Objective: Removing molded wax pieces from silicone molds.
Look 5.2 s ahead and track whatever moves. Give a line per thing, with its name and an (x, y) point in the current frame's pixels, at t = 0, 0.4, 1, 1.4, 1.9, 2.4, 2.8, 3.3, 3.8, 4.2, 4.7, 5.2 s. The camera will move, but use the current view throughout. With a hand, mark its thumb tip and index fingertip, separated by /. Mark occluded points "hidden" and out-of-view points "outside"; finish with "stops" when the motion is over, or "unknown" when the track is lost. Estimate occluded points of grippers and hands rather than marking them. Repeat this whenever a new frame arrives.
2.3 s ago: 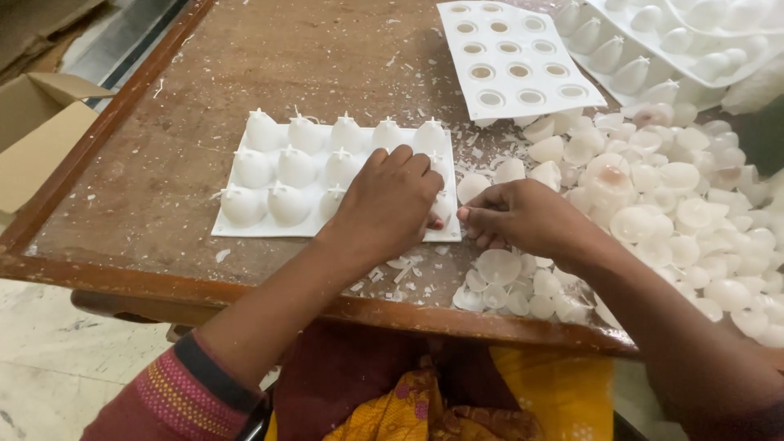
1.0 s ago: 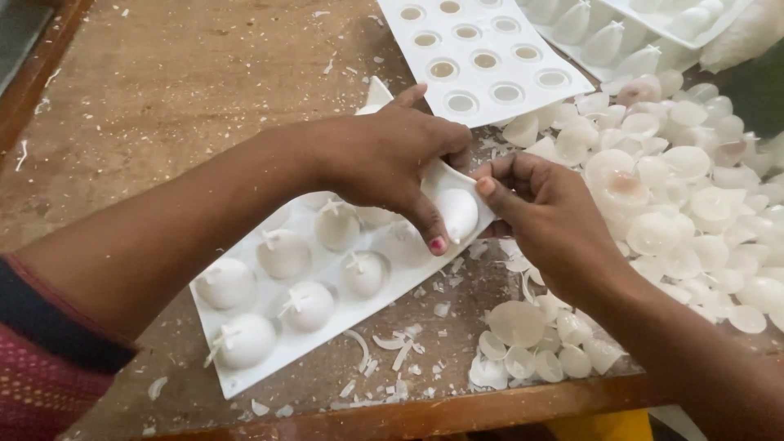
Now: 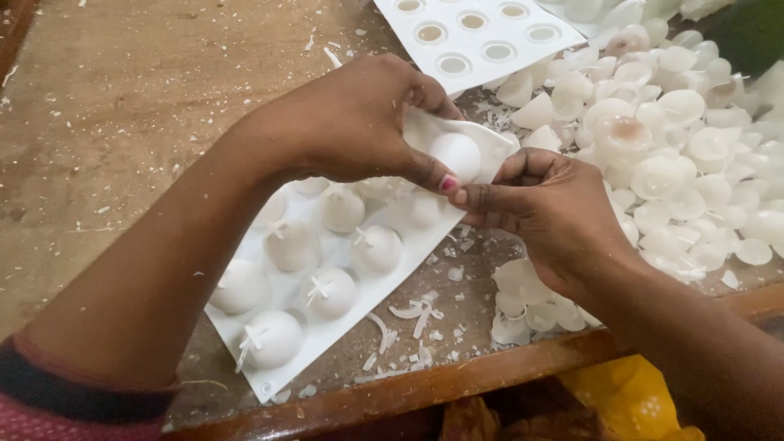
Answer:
white silicone mold with pointed domes: (349, 233) (349, 233) (382, 225) (397, 209) (399, 212) (418, 258) (397, 257) (386, 230) (373, 237) (384, 247) (386, 243) (399, 248)
left hand: (440, 195)/(449, 129) (468, 187)/(445, 127) (486, 163)/(448, 113) (510, 132)/(473, 102) (501, 116)/(498, 94) (476, 203)/(478, 186) (418, 173)/(392, 172) (433, 118)/(488, 64) (416, 213)/(423, 111) (443, 218)/(437, 140) (436, 195)/(432, 149) (463, 179)/(425, 145)
right hand: (472, 191)/(489, 190) (484, 172)/(505, 168) (500, 168)/(521, 167) (511, 164)/(531, 166) (516, 142)/(539, 146) (560, 131)/(571, 103) (554, 135)/(562, 137) (484, 211)/(495, 204) (508, 166)/(501, 170) (483, 216)/(486, 192) (487, 191)/(501, 184) (492, 174)/(505, 151)

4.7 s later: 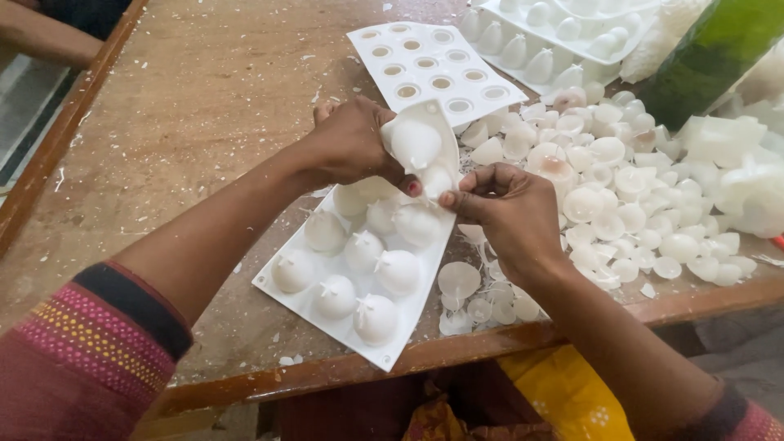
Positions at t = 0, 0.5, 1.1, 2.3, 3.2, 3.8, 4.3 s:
white silicone mold with pointed domes: (374, 233) (385, 241) (382, 241) (392, 246) (386, 235) (397, 236) (383, 244)
left hand: (411, 197)/(412, 166) (434, 187)/(407, 163) (429, 176)/(418, 154) (426, 160)/(423, 158) (382, 159)/(387, 132) (388, 159)/(391, 132) (377, 131)/(384, 148)
right hand: (449, 194)/(459, 190) (456, 185)/(466, 169) (446, 184)/(459, 171) (454, 194)/(470, 189) (517, 125)/(530, 117) (463, 227)/(456, 221) (449, 196)/(438, 156)

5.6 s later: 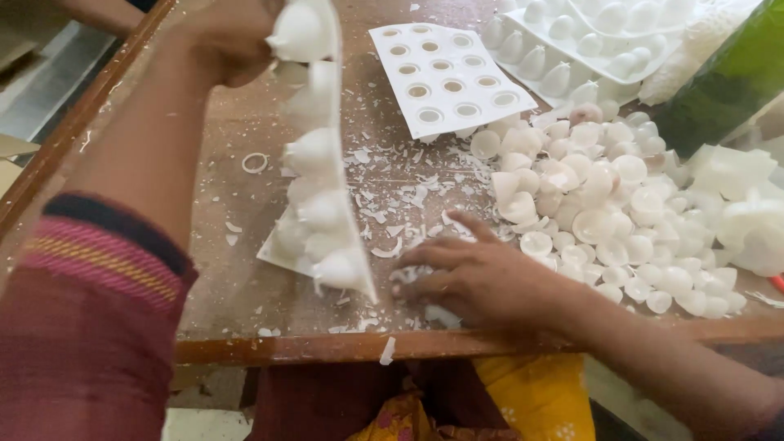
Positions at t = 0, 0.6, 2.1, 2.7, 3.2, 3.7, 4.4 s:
white silicone mold with pointed domes: (312, 159) (386, 190) (215, 72) (178, 67) (203, 68) (306, 230) (296, 240)
left hand: (325, 79)/(334, 50) (391, 244)/(397, 209) (158, 8)/(130, 6) outside (182, 10)/(145, 8) (235, 308)/(239, 266) (332, 280)/(316, 248)
right hand: (423, 310)/(394, 293) (406, 371)/(371, 347) (387, 201)/(384, 169) (212, 176)/(236, 152) (343, 250)/(348, 209) (465, 242)/(451, 221) (442, 184)/(460, 174)

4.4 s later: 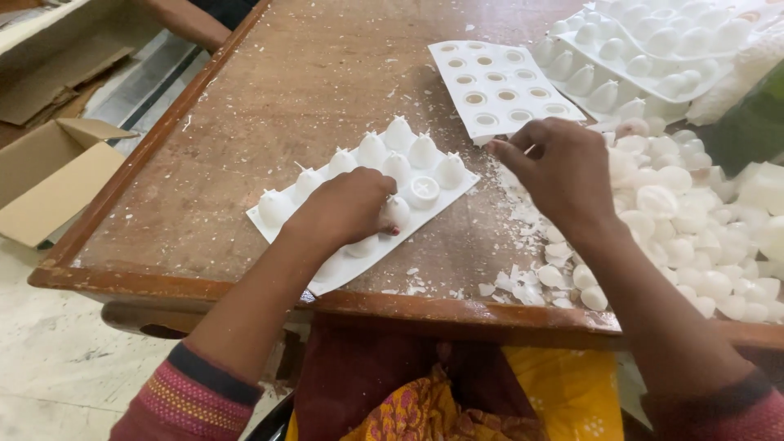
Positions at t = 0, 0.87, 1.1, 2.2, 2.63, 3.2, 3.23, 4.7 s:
white silicone mold with pointed domes: (365, 196) (387, 199) (380, 197) (404, 225) (402, 228) (396, 221) (396, 221) (426, 200)
left hand: (393, 232)/(380, 205) (405, 199)/(407, 181) (432, 188)/(477, 138) (428, 159)/(421, 165) (428, 168)/(415, 163) (435, 174)/(433, 183) (436, 175)/(433, 183) (423, 178)/(430, 159)
right hand: (496, 155)/(511, 149) (437, 195)/(443, 202) (445, 192)/(448, 193) (439, 178)/(444, 183) (438, 171)/(455, 182) (444, 172)/(463, 181) (444, 171)/(464, 180) (489, 148)/(491, 144)

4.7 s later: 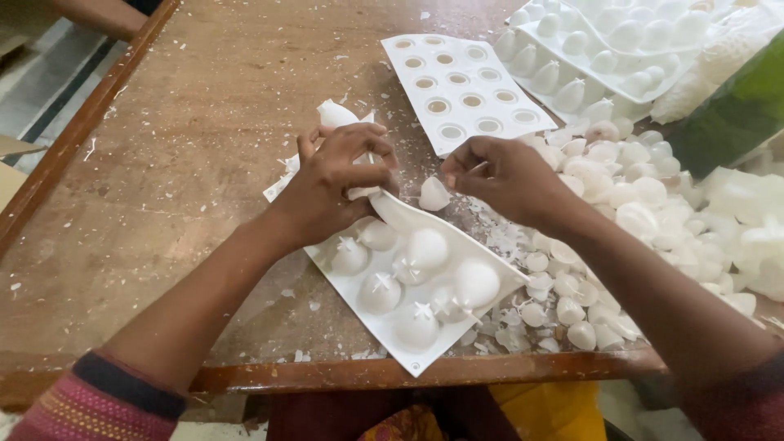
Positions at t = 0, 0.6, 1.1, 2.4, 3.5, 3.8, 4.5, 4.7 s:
white silicone mold with pointed domes: (386, 245) (382, 245) (385, 240) (356, 224) (340, 225) (338, 227) (338, 206) (346, 214)
white cone-shaped wax piece: (434, 195) (434, 195) (493, 167) hidden hidden hidden hidden hidden
left hand: (381, 218)/(386, 197) (386, 223)/(390, 207) (381, 212)/(395, 192) (391, 216)/(399, 177) (413, 222)/(395, 178) (408, 210)/(387, 160) (418, 169)/(395, 137) (409, 180)/(399, 149)
right hand: (454, 180)/(456, 172) (473, 195)/(449, 165) (489, 186)/(473, 165) (422, 204)/(427, 192) (426, 193)/(436, 194) (428, 186)/(436, 192) (428, 171)/(437, 177) (431, 167)/(438, 171)

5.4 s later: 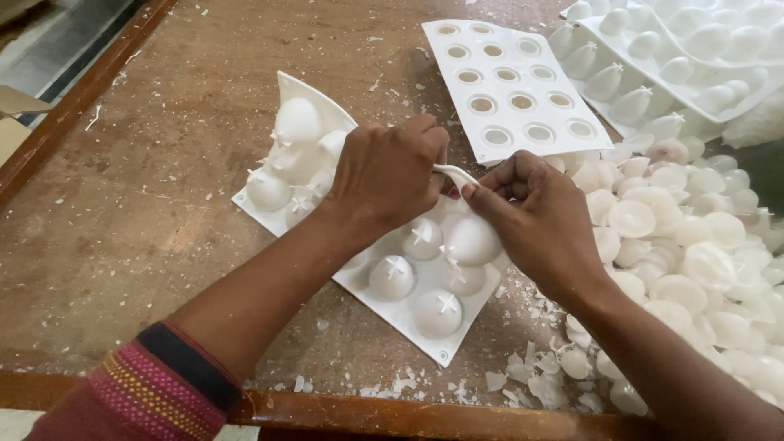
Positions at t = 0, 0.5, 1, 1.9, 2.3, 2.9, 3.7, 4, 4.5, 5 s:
white silicone mold with pointed domes: (374, 227) (372, 227) (376, 234) (369, 222) (358, 228) (352, 233) (357, 236) (352, 239) (353, 238) (366, 240)
white cone-shaped wax piece: hidden (447, 208) (459, 223) hidden hidden hidden hidden hidden hidden hidden
white cone-shaped wax piece: hidden hidden hidden hidden hidden hidden hidden (460, 152) (464, 193) (548, 179)
left hand: (439, 177)/(428, 165) (403, 199)/(409, 189) (411, 197)/(406, 204) (450, 164)/(415, 177) (439, 208)/(435, 170) (448, 181)/(428, 174) (463, 195)/(438, 177) (446, 189)/(432, 177) (433, 210)/(435, 177) (402, 189)/(408, 180)
right hand: (469, 192)/(482, 197) (518, 146)/(516, 156) (446, 236)/(442, 209) (473, 231)/(472, 216) (465, 223)/(464, 198) (474, 192)/(486, 196) (465, 174)/(492, 185) (449, 201)/(472, 203) (500, 166)/(493, 149) (528, 194)/(524, 183)

